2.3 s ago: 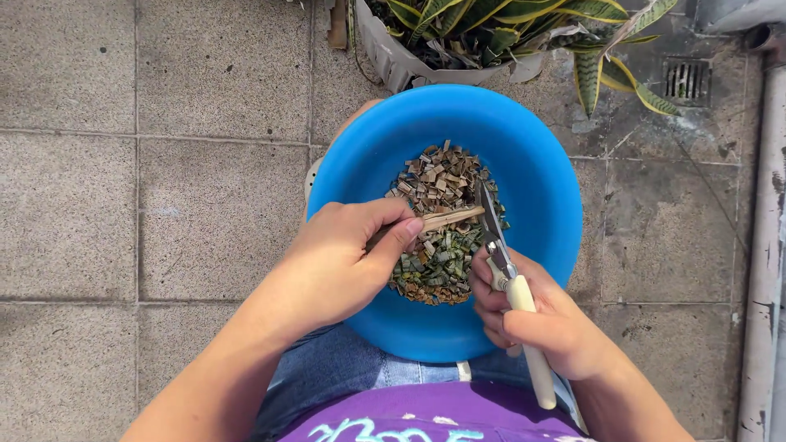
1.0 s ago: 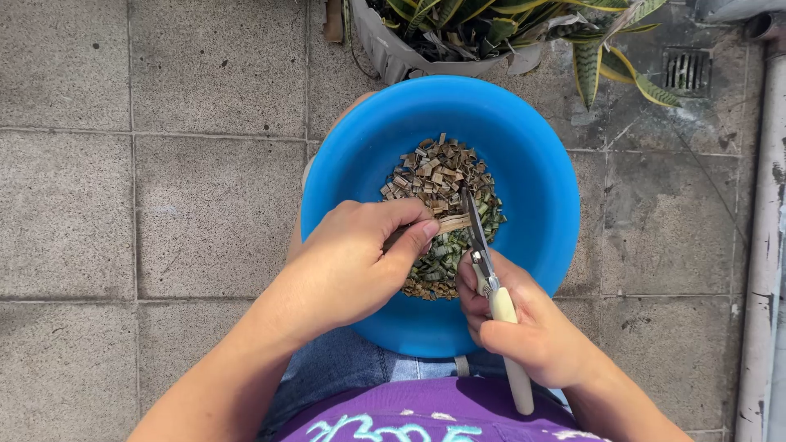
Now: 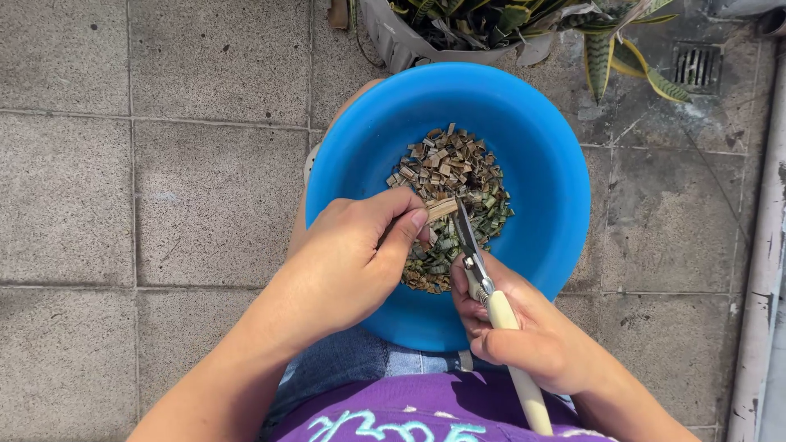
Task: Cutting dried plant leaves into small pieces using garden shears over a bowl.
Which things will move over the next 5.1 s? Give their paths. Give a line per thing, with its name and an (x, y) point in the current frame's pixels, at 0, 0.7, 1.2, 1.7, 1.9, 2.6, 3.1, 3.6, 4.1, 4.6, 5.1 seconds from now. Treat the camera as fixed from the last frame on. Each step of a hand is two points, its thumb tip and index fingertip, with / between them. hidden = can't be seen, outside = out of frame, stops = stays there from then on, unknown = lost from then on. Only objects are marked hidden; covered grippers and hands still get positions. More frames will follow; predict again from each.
garden shears with cream handles: (490, 291) (490, 289) (494, 287) (506, 288) (503, 286) (492, 282) (471, 274) (462, 274) (460, 272) (493, 280) (465, 279)
short tan dried leaf: (435, 211) (446, 228) (452, 224) (426, 213) (433, 204) (439, 221) (414, 218) (406, 210) (402, 207) (358, 207) (389, 215)
left hand: (422, 219)/(423, 232) (432, 231)/(432, 242) (441, 226)/(434, 242) (426, 213)/(432, 194) (425, 208)/(420, 187) (427, 218)/(417, 206) (401, 216)/(394, 207) (399, 210)/(386, 201) (398, 208)/(388, 198) (376, 208)/(374, 189) (387, 212)/(378, 161)
right hand: (480, 344)/(462, 297) (483, 340)/(470, 300) (487, 339)/(472, 297) (500, 352)/(470, 291) (497, 345)/(470, 287) (484, 341)/(463, 291) (468, 336)/(446, 291) (460, 335)/(442, 291) (454, 325)/(439, 285) (492, 339)/(456, 290) (465, 336)/(430, 288)

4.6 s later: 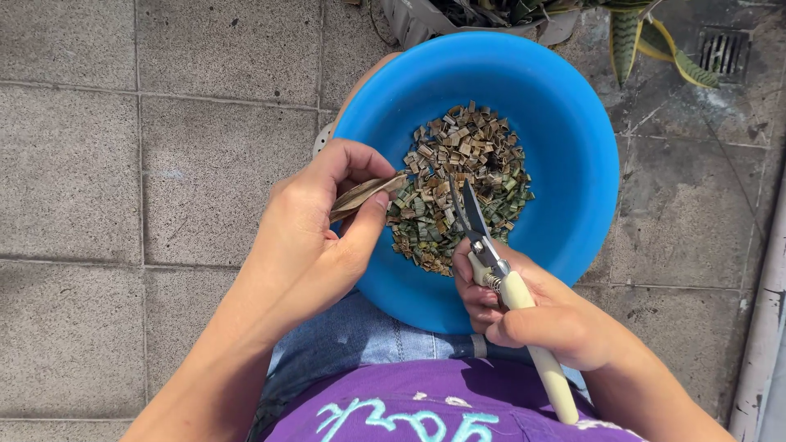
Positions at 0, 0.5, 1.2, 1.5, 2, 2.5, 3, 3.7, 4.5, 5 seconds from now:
garden shears with cream handles: (502, 273) (474, 271) (473, 278) (472, 274) (482, 262) (474, 280) (473, 268) (475, 267) (466, 274) (460, 280)
short tan dried leaf: (366, 194) (398, 203) (384, 200) (403, 213) (416, 200) (392, 194) (410, 209) (398, 204) (408, 207) (416, 207)
left hand: (384, 195)/(382, 176) (395, 200)/(388, 146) (392, 190)/(370, 166) (417, 202)/(399, 182) (386, 219)/(387, 212) (359, 212)/(366, 206) (380, 223)/(385, 220) (375, 214)/(380, 212) (389, 215)/(394, 214) (402, 215)/(407, 215)
right hand: (500, 332)/(463, 282) (472, 328)/(437, 280) (466, 340)/(444, 289) (462, 332)/(444, 285) (470, 314)/(466, 275) (470, 335)/(449, 293) (460, 316)/(449, 284) (461, 316)/(454, 282) (461, 322)/(447, 289) (451, 325)/(441, 291)

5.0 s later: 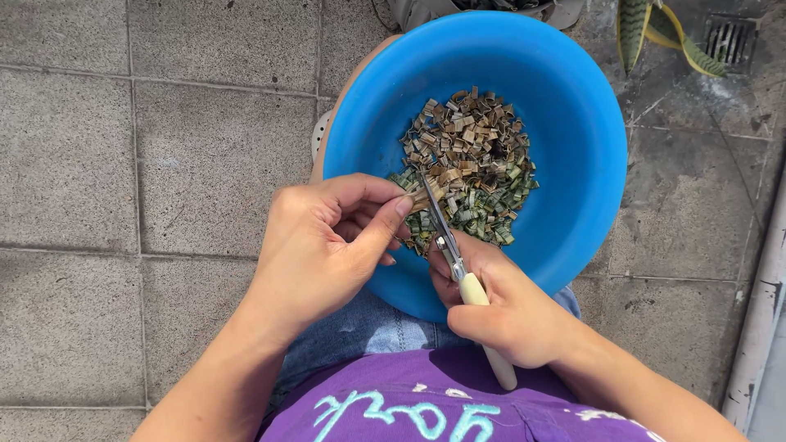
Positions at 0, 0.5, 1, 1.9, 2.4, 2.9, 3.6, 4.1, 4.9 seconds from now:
garden shears with cream handles: (463, 274) (463, 274) (474, 268) (463, 270) (553, 247) outside (716, 94) (666, 56) outside
short tan dried leaf: (419, 199) (415, 197) (405, 182) (420, 202) hidden hidden hidden hidden hidden
left hand: (405, 206)/(410, 206) (411, 202)/(408, 208) (403, 193)/(398, 197) (417, 207)/(423, 209) (423, 237)/(402, 234) (582, 19)/(590, 10) outside outside outside
right hand: (453, 319)/(444, 285) (458, 332)/(440, 287) (469, 322)/(450, 281) (457, 317)/(436, 279) (560, 312)/(488, 254) outside/(709, 177) (712, 99)/(684, 76) (647, 73)/(629, 49) outside

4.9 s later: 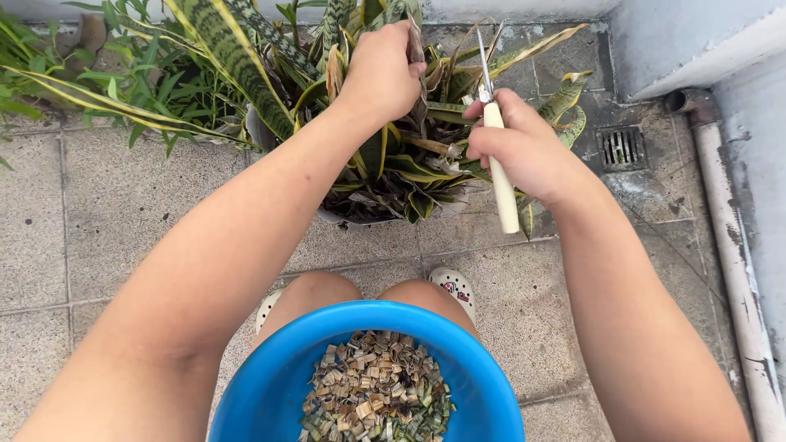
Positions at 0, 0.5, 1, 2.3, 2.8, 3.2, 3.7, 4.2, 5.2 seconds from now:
garden shears with cream handles: (491, 113) (593, 379) outside outside outside outside outside outside outside
long twisted dried leaf: (416, 64) (281, 329) outside outside outside outside outside outside outside
left hand: (420, 66)/(416, 51) (207, 347)/(183, 333) outside outside outside outside outside outside outside
right hand: (470, 146)/(463, 122) outside/(535, 344) outside outside outside outside outside outside outside

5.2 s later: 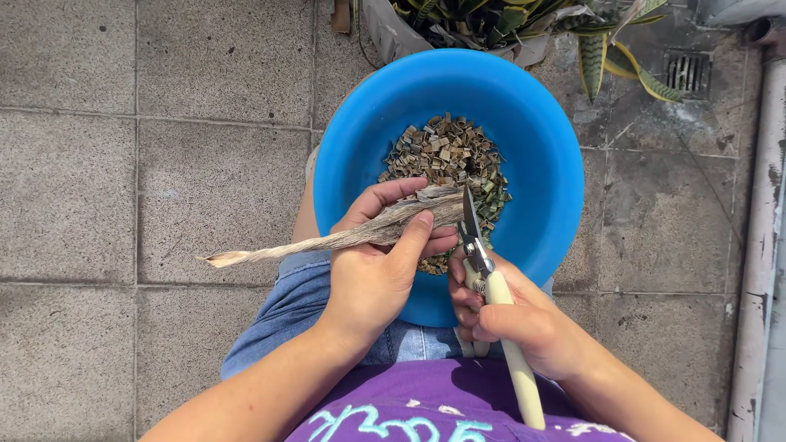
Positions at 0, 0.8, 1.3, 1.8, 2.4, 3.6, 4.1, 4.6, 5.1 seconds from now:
garden shears with cream handles: (488, 276) (487, 279) (483, 279) (483, 277) (481, 290) (512, 300) (506, 303) (508, 303) (502, 295)
long twisted dried leaf: (351, 236) (345, 240) (348, 234) (350, 242) (345, 240) (372, 188) (377, 182) (388, 153) (369, 153)
left hand: (427, 213)/(425, 184) (423, 214)/(423, 186) (437, 217)/(426, 183) (436, 215)/(427, 186) (422, 210)/(420, 200) (445, 230)/(410, 176) (445, 237)/(420, 173) (434, 215)/(402, 148) (436, 214)/(411, 164)
right hand: (481, 324)/(460, 284) (478, 323)/(467, 290) (469, 325)/(462, 287) (466, 320)/(462, 287) (476, 341)/(452, 292) (517, 355)/(489, 310) (501, 347)/(490, 318) (516, 358)/(487, 312) (505, 350)/(473, 297)

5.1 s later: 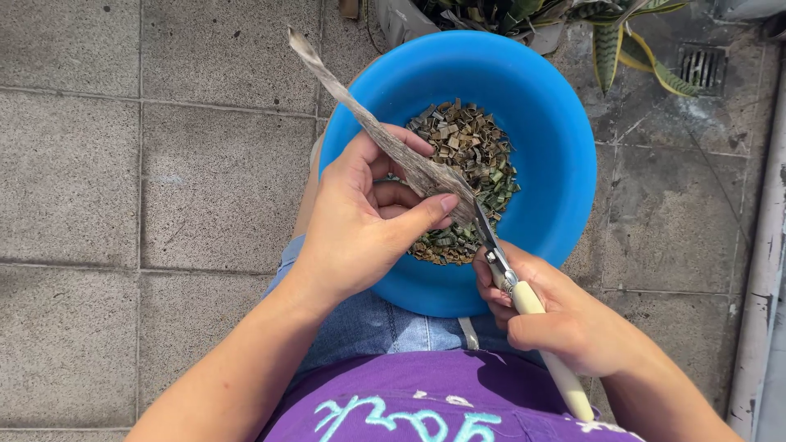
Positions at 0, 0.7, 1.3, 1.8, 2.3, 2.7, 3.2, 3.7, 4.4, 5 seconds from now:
garden shears with cream handles: (512, 285) (513, 272) (500, 268) (497, 271) (496, 267) (492, 280) (496, 274) (494, 285) stops
long twisted dried leaf: (382, 135) (365, 221) (360, 223) (350, 218) (362, 221) (348, 210) (363, 220) (345, 214) (364, 212) (363, 191)
left hand: (449, 199)/(425, 148) (461, 216)/(458, 189) (451, 208)/(453, 193) (441, 198)/(443, 180) (457, 208)/(460, 194) (429, 191)/(435, 176) (450, 207)/(437, 187) (435, 192)/(427, 184) (457, 212)/(451, 201) (435, 190)/(428, 175)
right hand: (514, 340)/(482, 287) (500, 322)/(477, 270) (487, 311)/(485, 279) (491, 324)/(472, 277) (480, 309)/(478, 275) (484, 331)/(470, 289) (480, 326)/(464, 277) (485, 333)/(475, 291) (485, 325)/(483, 288) (485, 334)/(464, 286)

